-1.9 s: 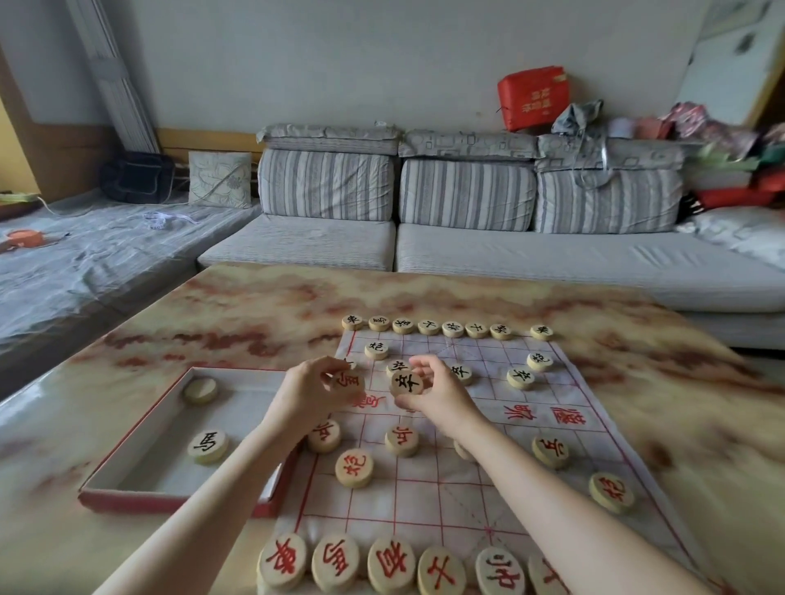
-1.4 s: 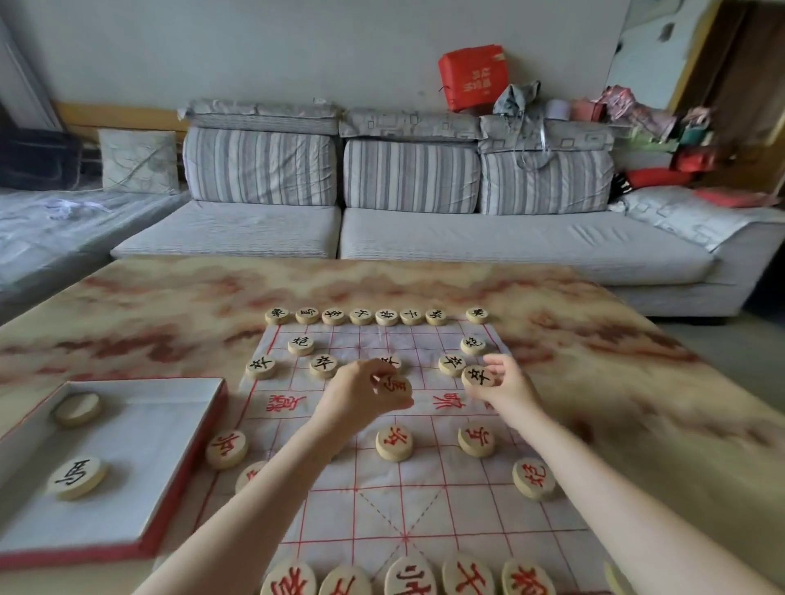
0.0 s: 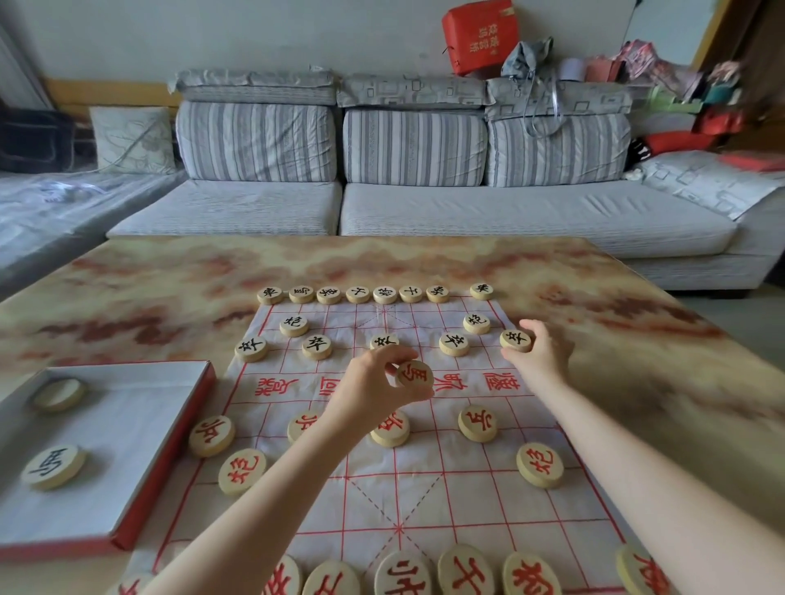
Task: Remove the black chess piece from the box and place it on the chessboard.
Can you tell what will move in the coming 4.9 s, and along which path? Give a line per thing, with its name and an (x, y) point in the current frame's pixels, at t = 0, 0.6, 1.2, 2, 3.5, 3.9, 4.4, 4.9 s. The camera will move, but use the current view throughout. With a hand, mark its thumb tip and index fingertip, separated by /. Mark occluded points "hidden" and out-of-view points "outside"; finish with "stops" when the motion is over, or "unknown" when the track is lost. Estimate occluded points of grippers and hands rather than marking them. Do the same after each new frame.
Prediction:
red horse chess piece: (415, 374) (480, 453) (589, 561) (590, 573) stops
black horse chess piece: (54, 465) (54, 465) (54, 465) (54, 465) (20, 486) (22, 488) (22, 486) (48, 459)
red soldier chess piece: (59, 394) (59, 394) (59, 394) (59, 394) (57, 401) (81, 402) (103, 431) (141, 405)
left hand: (432, 392)/(418, 353) (514, 489)/(492, 431) outside/(594, 523) (403, 476)/(392, 439) (46, 494)/(29, 454) (45, 498)/(30, 454) (47, 498)/(30, 455) (71, 476)/(57, 435)
right hand: (504, 349)/(520, 324) (519, 422)/(514, 391) (627, 493)/(612, 460) (489, 485)/(479, 447) (60, 414)/(50, 386) (73, 400)/(73, 376) (79, 455)/(94, 411) (122, 430)/(134, 372)

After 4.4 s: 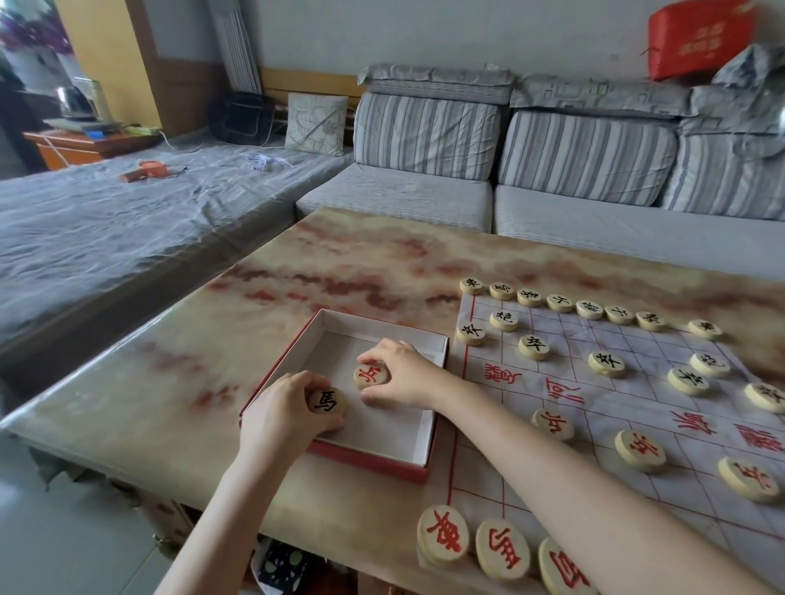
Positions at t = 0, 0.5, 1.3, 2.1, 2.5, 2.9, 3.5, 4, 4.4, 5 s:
black horse chess piece: (326, 401) (355, 387) (502, 400) (675, 428) (670, 427) (704, 393) (698, 317) (678, 326) stops
red soldier chess piece: (370, 374) (430, 364) (620, 415) outside outside stops
left hand: (344, 417)/(329, 379) (371, 406)/(358, 369) (524, 427)/(503, 373) (696, 453)/(677, 407) (691, 453)/(671, 405) (729, 420)/(700, 376) (708, 330)/(695, 304) (687, 331)/(676, 313) (704, 328)/(689, 308) (678, 342)/(682, 328)
right hand: (357, 389)/(358, 355) (415, 381)/(418, 334) (593, 432)/(595, 377) outside outside outside outside outside outside outside

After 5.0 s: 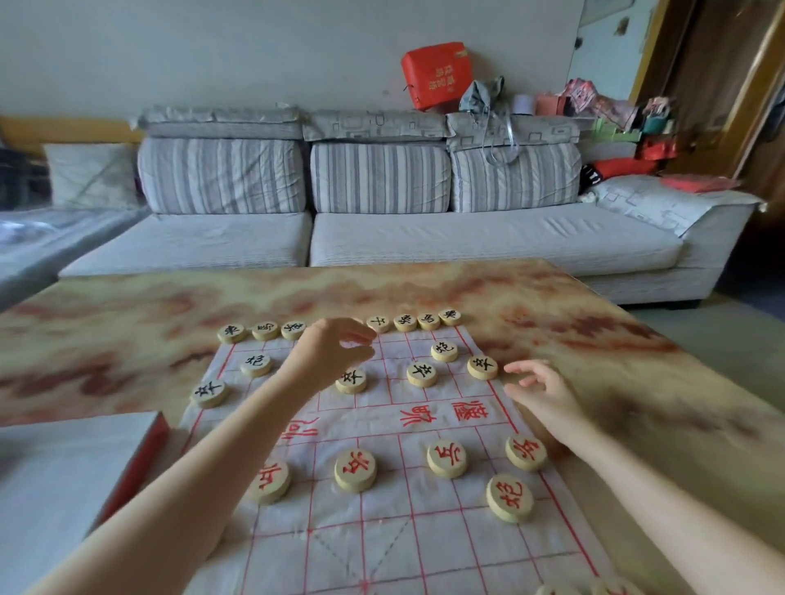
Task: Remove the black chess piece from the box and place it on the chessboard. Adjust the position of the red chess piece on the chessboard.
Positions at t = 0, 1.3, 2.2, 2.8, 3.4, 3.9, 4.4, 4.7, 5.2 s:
left hand: (371, 351)/(376, 335) outside outside outside outside outside outside outside outside
right hand: (505, 390)/(501, 374) outside outside outside outside outside outside outside outside

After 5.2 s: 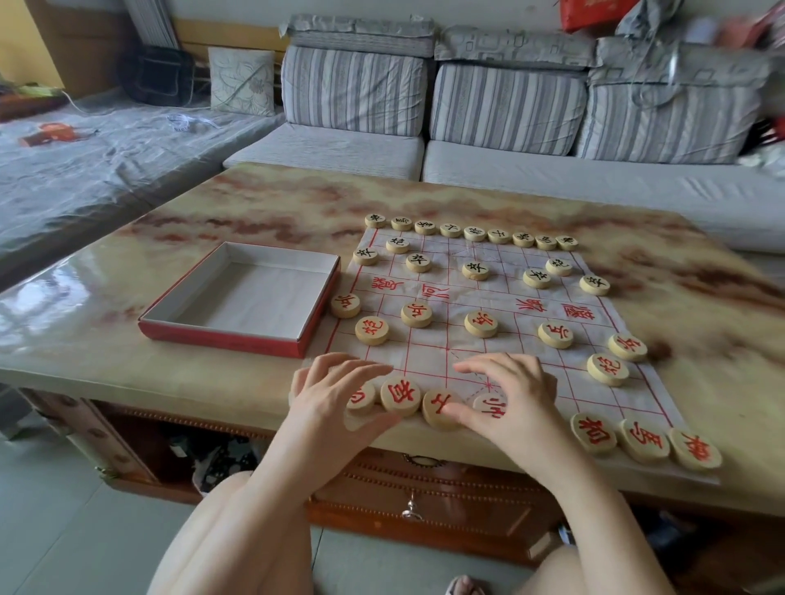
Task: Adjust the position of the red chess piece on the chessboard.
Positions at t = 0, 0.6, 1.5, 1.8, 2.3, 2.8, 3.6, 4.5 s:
left hand: (402, 415)/(394, 367) (411, 409)/(404, 370) (422, 422)/(408, 375) (437, 433)/(418, 375) (424, 425)/(411, 376) (422, 429)/(412, 375) (422, 419)/(406, 372) (429, 416)/(412, 364)
right hand: (441, 407)/(447, 363) (422, 420)/(441, 386) (449, 408)/(444, 359) (424, 418)/(439, 365) (435, 412)/(440, 363) (437, 411)/(442, 370) (435, 416)/(441, 376) (458, 407)/(468, 358)

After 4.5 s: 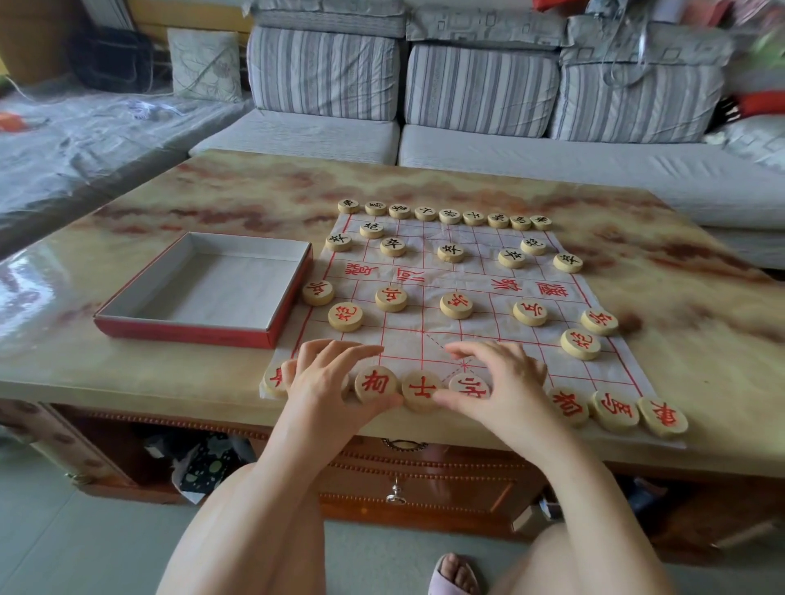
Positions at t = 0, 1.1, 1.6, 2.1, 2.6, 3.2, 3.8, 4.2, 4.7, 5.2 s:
left hand: (402, 399)/(385, 348) (476, 409)/(478, 361) (486, 404)/(481, 356) (489, 417)/(478, 359) (484, 414)/(478, 361) (501, 408)/(494, 363) (575, 414)/(594, 382) (589, 421)/(584, 376) (584, 416)/(576, 376) (580, 420)/(567, 379)
right hand: (432, 389)/(441, 340) (509, 408)/(511, 364) (514, 411)/(509, 355) (503, 416)/(512, 362) (503, 414)/(513, 367) (588, 411)/(600, 371) (597, 413)/(612, 388) (607, 428)/(612, 384) (593, 421)/(611, 386) (591, 426)/(618, 396)

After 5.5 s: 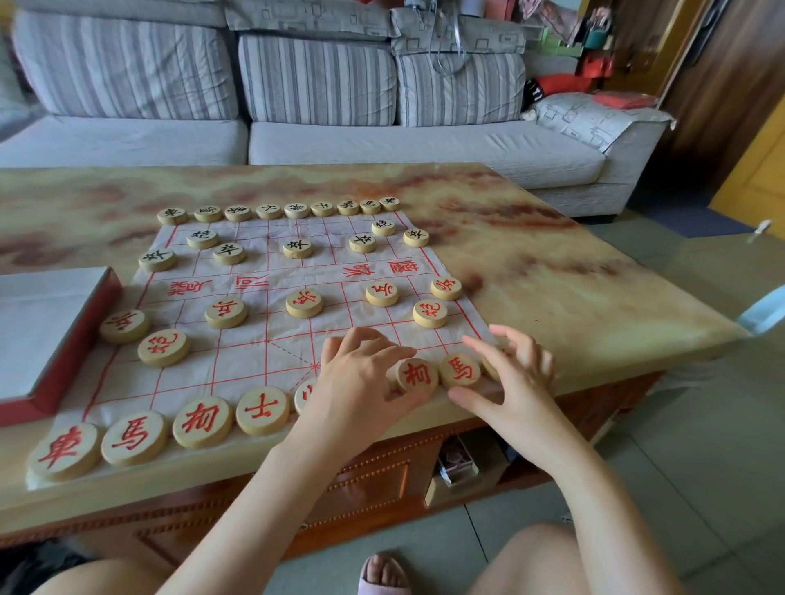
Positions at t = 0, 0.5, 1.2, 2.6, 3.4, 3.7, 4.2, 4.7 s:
left hand: (431, 392)/(413, 353) (432, 393)/(418, 355) (437, 392)/(439, 363) (436, 395)/(438, 372) (427, 391)/(419, 351) (417, 369)/(413, 336) (347, 347)/(354, 335) (348, 357)/(354, 342)
right hand: (447, 389)/(458, 337) (444, 391)/(458, 348) (496, 384)/(490, 330) (489, 380)/(505, 332) (449, 391)/(452, 343) (449, 358)/(446, 325) (423, 320)/(418, 291) (409, 322)/(429, 301)

